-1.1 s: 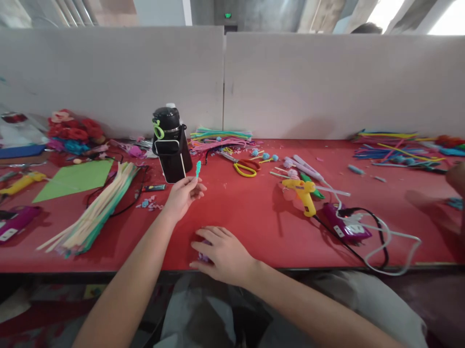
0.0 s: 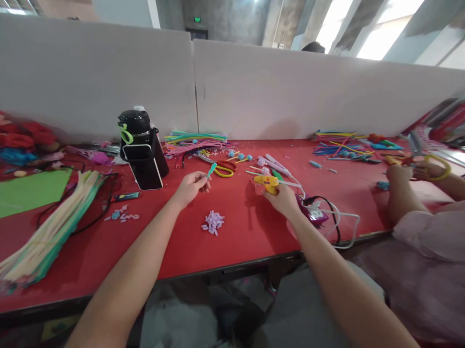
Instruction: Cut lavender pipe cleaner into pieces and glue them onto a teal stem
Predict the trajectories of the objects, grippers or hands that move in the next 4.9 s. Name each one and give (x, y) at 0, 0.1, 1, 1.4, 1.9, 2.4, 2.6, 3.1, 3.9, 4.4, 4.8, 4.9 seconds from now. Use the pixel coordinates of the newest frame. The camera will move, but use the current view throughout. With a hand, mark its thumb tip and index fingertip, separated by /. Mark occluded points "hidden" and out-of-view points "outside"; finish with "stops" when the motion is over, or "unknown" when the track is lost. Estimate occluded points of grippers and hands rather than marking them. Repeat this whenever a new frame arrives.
teal pipe cleaner stem: (211, 170) (209, 174) (221, 184) (220, 184) (220, 183) (220, 183) (218, 180) (218, 176) (219, 178) (235, 189) stops
yellow hot glue gun: (269, 183) (266, 182) (249, 190) (249, 190) (249, 190) (260, 181) stops
small lavender pipe cleaner piece: hidden hidden hidden hidden hidden hidden hidden hidden (230, 208) (234, 197) stops
left hand: (213, 177)/(210, 180) (214, 182)/(210, 184) (220, 193)/(219, 194) (220, 193)/(219, 194) (220, 194)/(219, 195) (221, 194)/(219, 194) (218, 190)/(217, 192) (221, 186)/(217, 189) (223, 188)/(220, 192) (236, 199)/(235, 200) stops
right hand: (261, 190)/(268, 191) (258, 189)/(261, 191) (237, 194)/(242, 200) (237, 194)/(243, 202) (238, 195)/(244, 203) (248, 185)/(253, 188) (249, 190)/(261, 192) (234, 224)/(238, 221) (229, 208)/(231, 207) (234, 200)/(235, 196) (231, 200)/(233, 201) (231, 200)/(233, 202)

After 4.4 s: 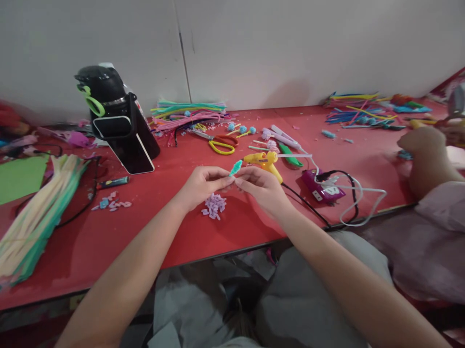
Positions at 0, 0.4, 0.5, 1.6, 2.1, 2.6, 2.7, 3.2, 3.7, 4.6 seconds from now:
small lavender pipe cleaner piece: (235, 178) (233, 177) (232, 177) (236, 172) (237, 171) (234, 178) (235, 177) (250, 166) (247, 163) (247, 167)
right hand: (236, 181)/(236, 176) (231, 181)/(233, 182) (231, 181)/(234, 183) (238, 173)/(238, 177) (239, 173)/(236, 176) (234, 179)/(236, 185) (235, 178)/(238, 184) (255, 164)/(255, 171) (251, 165)/(250, 171) (247, 171)/(247, 167)

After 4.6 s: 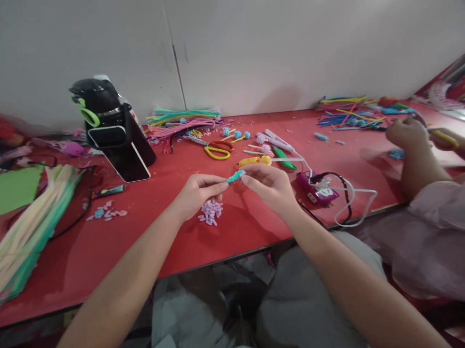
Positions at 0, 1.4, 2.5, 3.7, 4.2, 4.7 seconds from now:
teal pipe cleaner stem: (235, 177) (234, 179) (234, 182) (218, 171) (213, 172) (213, 172)
yellow hot glue gun: (259, 160) (259, 160) (259, 160) (259, 165) (253, 169) (250, 170)
left hand: (230, 186)/(231, 187) (231, 184)/(231, 182) (232, 187)/(232, 187) (217, 171)/(212, 186) (212, 170)/(207, 185) (213, 170)/(208, 185)
right hand: (241, 177)/(241, 173) (232, 188)/(233, 188) (236, 185)/(238, 185) (253, 176)/(266, 177) (243, 182)/(250, 189) (240, 183)/(251, 191)

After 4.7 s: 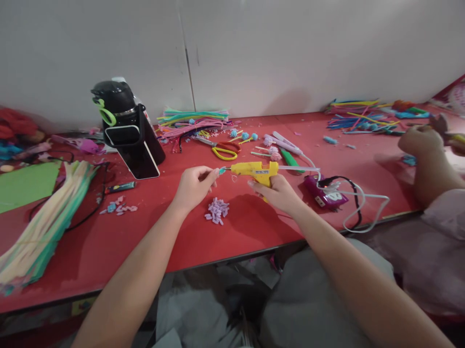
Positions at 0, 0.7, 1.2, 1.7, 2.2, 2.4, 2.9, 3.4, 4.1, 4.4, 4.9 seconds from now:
teal pipe cleaner stem: (222, 171) (222, 171) (221, 171) (221, 171) (218, 169) (218, 170) (216, 164) (218, 165) stops
left hand: (221, 170)/(216, 184) (220, 170)/(215, 184) (219, 170)/(216, 185) (219, 169)/(215, 184) (216, 171)/(218, 175) (217, 174)/(217, 180) (212, 167)/(216, 175) stops
right hand: (248, 183)/(258, 192) (249, 183)/(259, 191) (250, 182)/(261, 190) (250, 182)/(262, 190) (257, 177)/(266, 176) (263, 183)/(280, 178) (225, 218)/(223, 220) (212, 216)/(218, 215) (224, 201)/(227, 207) (232, 197)/(234, 202) (229, 207)/(229, 208)

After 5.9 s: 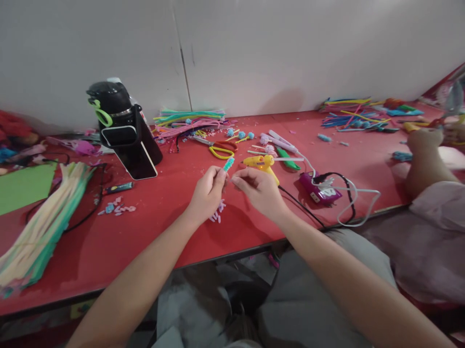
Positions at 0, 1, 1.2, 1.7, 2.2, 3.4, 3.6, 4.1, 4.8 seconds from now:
teal pipe cleaner stem: (227, 165) (229, 166) (231, 166) (230, 165) (232, 167) (236, 172) stops
small lavender pipe cleaner piece: (232, 179) (228, 177) (229, 178) (229, 178) (231, 181) (242, 168) (241, 168) (241, 168) (242, 173)
left hand: (224, 171)/(226, 181) (226, 170)/(225, 183) (227, 171)/(226, 185) (228, 170)/(226, 184) (232, 172)/(227, 187) (234, 176)/(227, 189) stops
right hand: (233, 179)/(233, 183) (230, 181)/(231, 181) (230, 179)/(231, 183) (230, 179)/(232, 183) (230, 180)/(233, 188) (246, 169)/(246, 173) (247, 169)/(247, 173) (247, 168)/(249, 171) (240, 176)/(241, 178)

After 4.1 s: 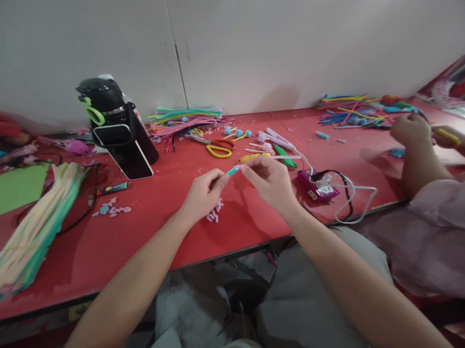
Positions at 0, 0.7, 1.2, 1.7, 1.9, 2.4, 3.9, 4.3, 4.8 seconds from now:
teal pipe cleaner stem: (232, 172) (232, 175) (233, 175) (232, 175) (231, 176) (234, 177) (216, 167) stops
yellow hot glue gun: (259, 157) (259, 157) (259, 157) (259, 157) (259, 157) (259, 157) (259, 157) (254, 162) (247, 173)
left hand: (229, 176)/(224, 187) (229, 179)/(227, 185) (229, 180)/(228, 186) (230, 181)/(234, 178) (228, 182)/(233, 179) (228, 184)/(233, 180) (214, 171)/(214, 176) (209, 172)/(208, 178) (212, 172)/(210, 178)
right hand: (244, 167)/(245, 170) (237, 175)/(237, 177) (236, 174)/(240, 178) (237, 177)/(238, 176) (236, 178)/(238, 176) (237, 177)/(240, 177) (258, 179)/(277, 181) (242, 171)/(244, 170) (239, 181)/(237, 181)

